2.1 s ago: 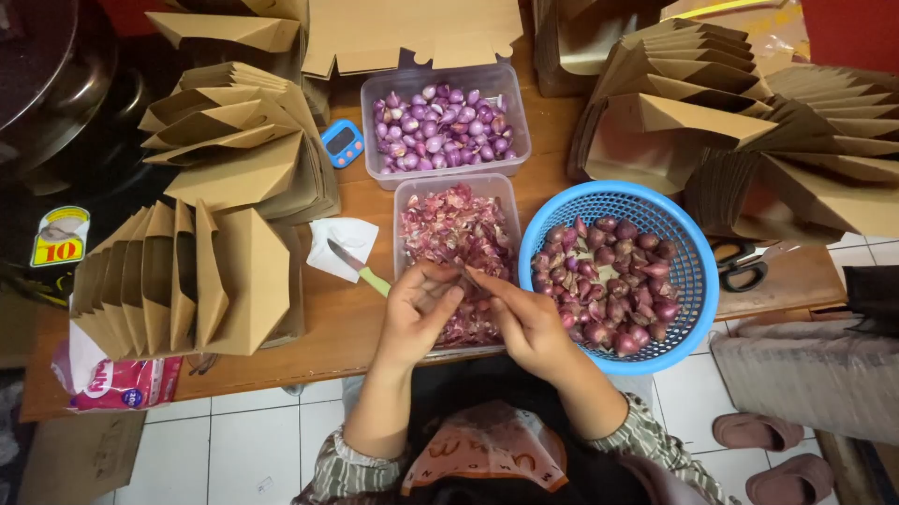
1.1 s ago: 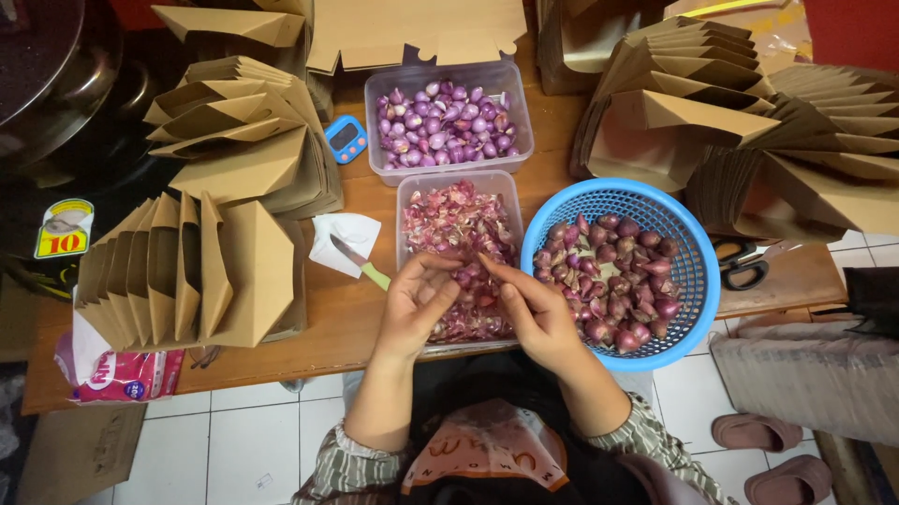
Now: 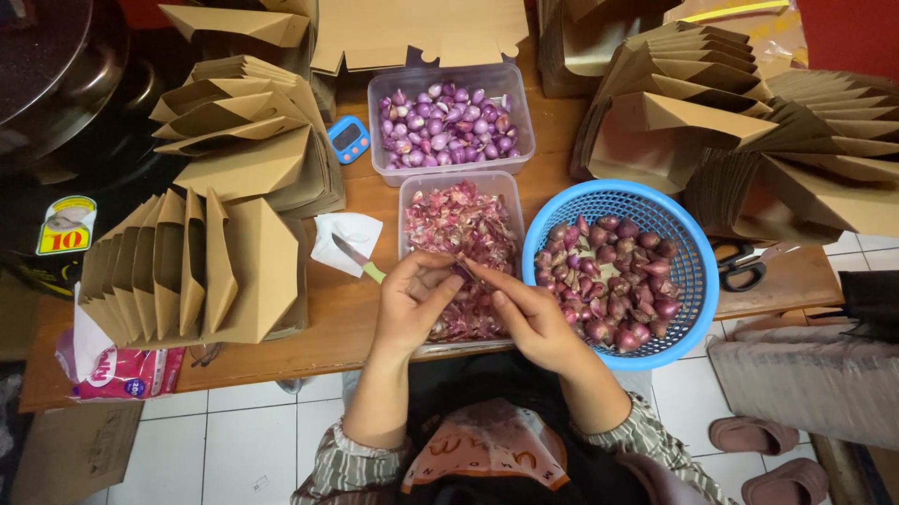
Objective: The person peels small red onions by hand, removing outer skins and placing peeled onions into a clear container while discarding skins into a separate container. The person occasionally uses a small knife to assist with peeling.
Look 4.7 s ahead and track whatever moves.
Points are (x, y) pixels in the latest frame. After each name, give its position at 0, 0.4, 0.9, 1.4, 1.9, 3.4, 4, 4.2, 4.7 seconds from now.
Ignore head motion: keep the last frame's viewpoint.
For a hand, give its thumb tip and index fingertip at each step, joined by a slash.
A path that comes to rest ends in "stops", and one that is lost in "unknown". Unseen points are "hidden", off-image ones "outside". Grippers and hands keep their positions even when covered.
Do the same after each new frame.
red-handled paring knife: (475, 278) (483, 277) (507, 266) (475, 277) (483, 272) (498, 271) (509, 268) (504, 272) (481, 272)
left hand: (458, 281)/(450, 261) (468, 282)/(454, 259) (450, 273)/(443, 252) (471, 287)/(454, 264) (470, 281)/(456, 263) (462, 276)/(454, 260) (443, 260)/(445, 236) (455, 265)/(456, 240) (469, 277)/(456, 253)
right hand: (498, 294)/(470, 270) (501, 290)/(473, 266) (524, 279)/(501, 256) (501, 300)/(474, 273) (506, 294)/(481, 269) (513, 285)/(489, 258) (522, 282)/(500, 260) (515, 288)/(496, 263) (498, 293)/(470, 255)

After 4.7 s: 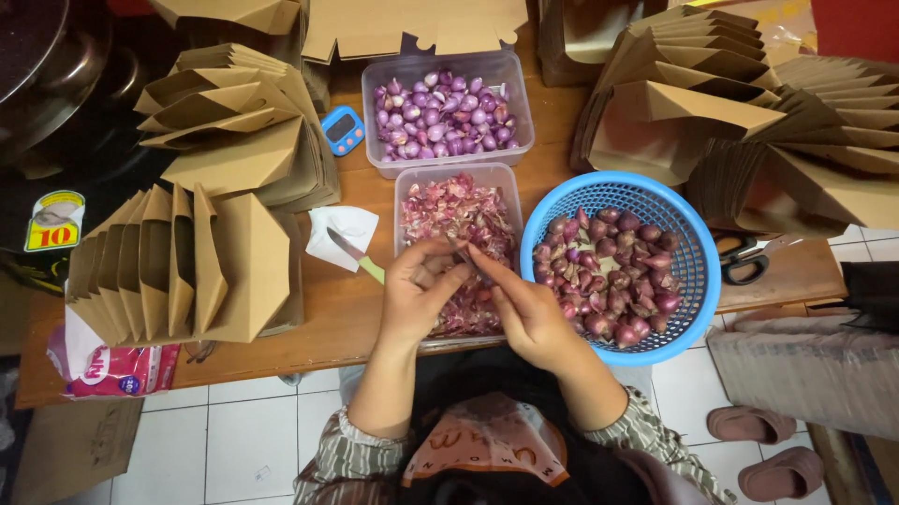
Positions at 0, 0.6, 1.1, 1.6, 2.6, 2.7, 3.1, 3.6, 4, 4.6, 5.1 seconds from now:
red-handled paring knife: (478, 267) (489, 266) (470, 264) (476, 262) (510, 255) (513, 255) (500, 260) (480, 264) (481, 266) (492, 264) (499, 262)
small red onion: (462, 257) (463, 259) (457, 260) (461, 261) (437, 251) (431, 251) (446, 248) (459, 254) (459, 252) (459, 258) (453, 254)
left hand: (466, 270)/(453, 246) (465, 271)/(457, 248) (461, 271)/(450, 251) (460, 273)/(454, 252) (433, 261)/(431, 238) (425, 257)/(426, 237) (444, 260)/(434, 241) (463, 266)/(441, 255) (461, 262)/(443, 252) (460, 269)/(444, 257) (451, 266)/(442, 244)
right hand: (495, 288)/(466, 249) (510, 282)/(482, 256) (495, 286)/(466, 251) (503, 285)/(477, 254) (524, 269)/(502, 235) (532, 266)/(511, 233) (510, 281)/(491, 253) (499, 288)/(472, 250) (499, 290)/(471, 253) (510, 281)/(485, 249) (499, 283)/(482, 248)

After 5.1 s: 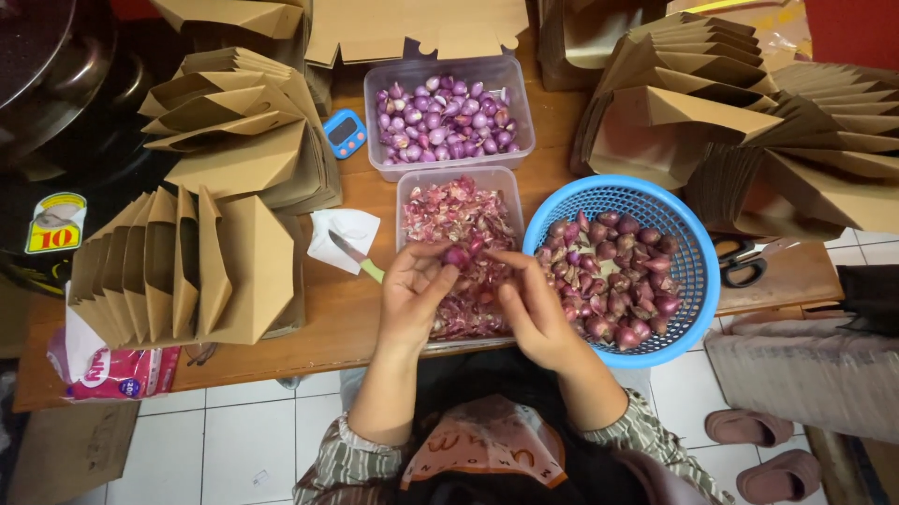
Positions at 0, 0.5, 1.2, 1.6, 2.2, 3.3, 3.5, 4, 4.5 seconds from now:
red-handled paring knife: (501, 265) (479, 273) (476, 271) (482, 272) (494, 268) (470, 269) (477, 272) (489, 272) (481, 265)
small red onion: (455, 257) (456, 263) (455, 261) (457, 263) (457, 269) (452, 263) (455, 265) (471, 269) (469, 281)
left hand: (453, 269)/(444, 247) (460, 278)/(436, 262) (460, 273)/(438, 258) (464, 276)/(445, 257) (462, 284)/(446, 253) (461, 276)/(441, 254) (460, 275)/(442, 260) (480, 279)/(463, 267) (470, 295)/(459, 267)
right hand: (501, 286)/(485, 250) (497, 297)/(467, 255) (496, 291)/(467, 254) (505, 292)/(478, 264) (511, 298)/(487, 258) (500, 291)/(471, 262) (497, 291)/(471, 260) (502, 286)/(481, 264) (517, 287)/(495, 283)

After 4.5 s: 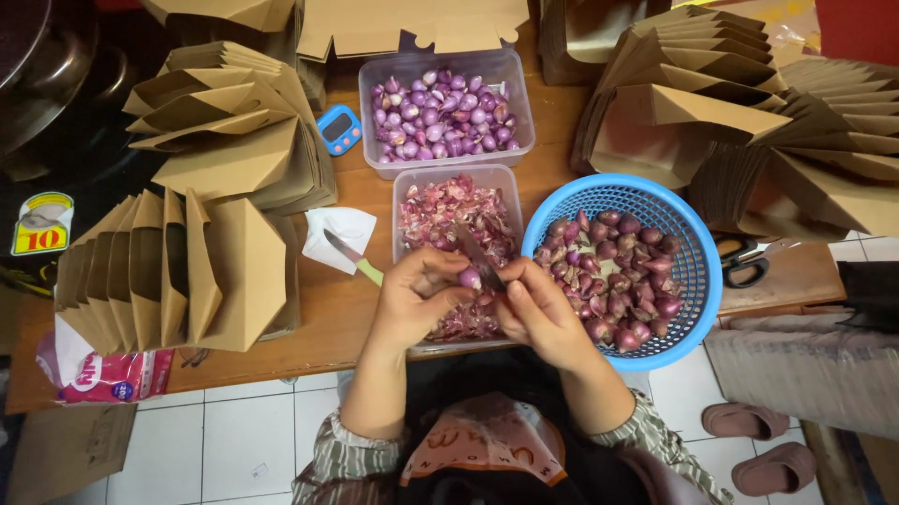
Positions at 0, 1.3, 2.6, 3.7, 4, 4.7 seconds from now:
red-handled paring knife: (482, 262) (479, 270) (645, 243) (644, 250) (648, 254) (645, 265)
left hand: (470, 293)/(459, 265) (482, 292)/(469, 283) (600, 250)/(601, 238) (567, 269)/(584, 256) (562, 265)/(577, 261) (528, 229)/(532, 220)
right hand: (518, 286)/(495, 281) (503, 292)/(480, 259) (621, 260)/(627, 241) (640, 260)/(623, 232) (639, 259)/(625, 234) (625, 262)/(617, 231)

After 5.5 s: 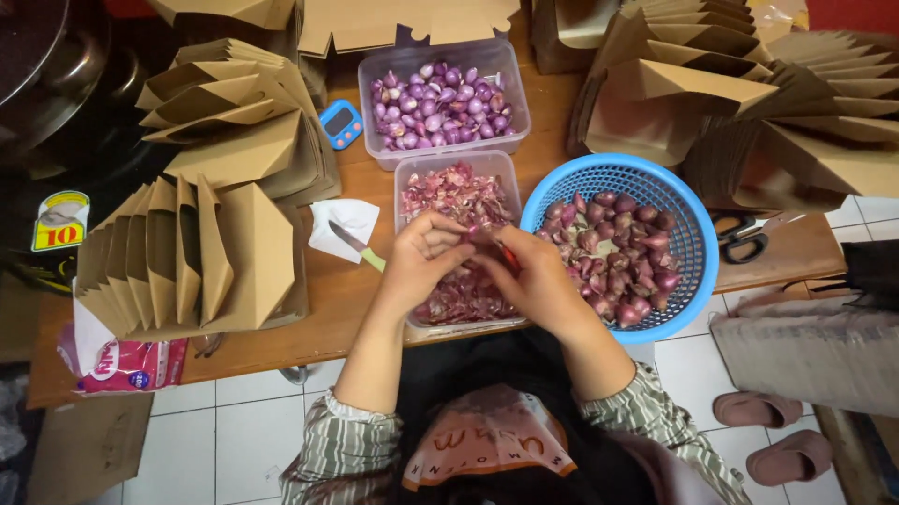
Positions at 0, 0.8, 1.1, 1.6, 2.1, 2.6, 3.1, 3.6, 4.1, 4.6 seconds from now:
red-handled paring knife: (500, 248) (475, 255) (476, 255) (483, 245) (485, 251) (485, 254) (478, 261) (470, 255) (461, 241) (480, 250)
small red onion: (473, 240) (460, 250) (462, 251) (467, 254) (465, 247) (463, 249) (460, 265) (452, 252) (451, 244) (459, 253)
left hand: (472, 249)/(462, 227) (463, 258)/(450, 232) (461, 258)/(450, 236) (461, 256)/(459, 242) (456, 248)/(455, 234) (456, 249)/(461, 236) (462, 276)/(449, 254) (453, 260)/(440, 243) (458, 252)/(444, 236) (465, 267)/(454, 237)
right hand: (470, 261)/(474, 243) (498, 275)/(470, 234) (502, 273)/(470, 240) (520, 264)/(488, 242) (509, 277)/(478, 244) (509, 271)/(477, 248) (499, 285)/(465, 255) (499, 275)/(467, 245) (493, 275)/(467, 241) (520, 272)/(488, 252)

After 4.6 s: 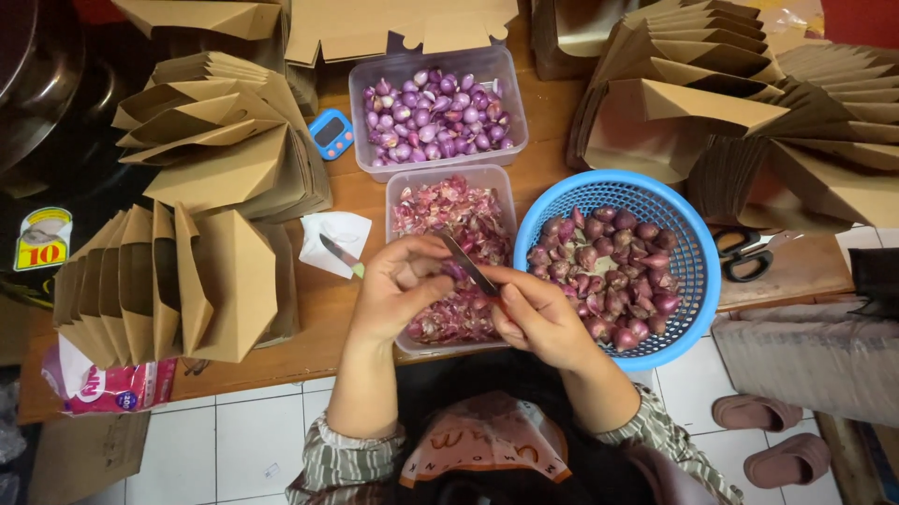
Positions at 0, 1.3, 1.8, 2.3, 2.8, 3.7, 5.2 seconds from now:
left hand: (455, 283)/(444, 251) (432, 266)/(431, 250) (445, 273)/(435, 256) (455, 284)/(442, 258) (455, 284)/(442, 263) (454, 276)/(444, 258) (463, 284)/(451, 260)
right hand: (511, 290)/(478, 268) (496, 293)/(478, 259) (493, 295)/(460, 274) (496, 304)/(463, 271) (496, 304)/(461, 273) (498, 299)/(467, 263) (501, 308)/(474, 268)

